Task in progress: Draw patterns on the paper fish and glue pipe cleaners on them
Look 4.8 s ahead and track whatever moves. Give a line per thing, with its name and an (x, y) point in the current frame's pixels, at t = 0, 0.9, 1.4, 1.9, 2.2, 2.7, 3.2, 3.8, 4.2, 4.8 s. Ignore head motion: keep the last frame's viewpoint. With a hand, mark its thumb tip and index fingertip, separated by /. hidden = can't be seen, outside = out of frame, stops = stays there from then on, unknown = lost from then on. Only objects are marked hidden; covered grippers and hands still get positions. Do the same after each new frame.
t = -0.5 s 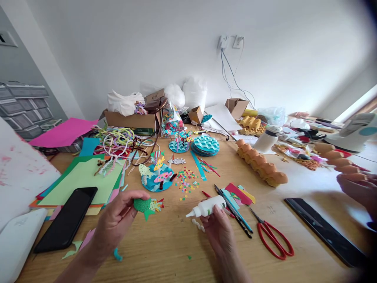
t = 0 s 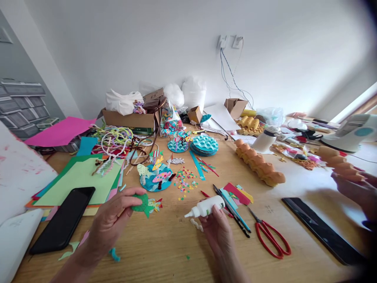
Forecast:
white glue bottle: (208, 207) (198, 210) (187, 212) (184, 213) stops
right hand: (213, 205)/(208, 203) (192, 211)/(197, 209) (178, 215)/(186, 217) (174, 217)/(183, 220) (171, 217)/(180, 220) (170, 217)/(181, 221) (170, 216)/(180, 219) (171, 215)/(181, 220) stops

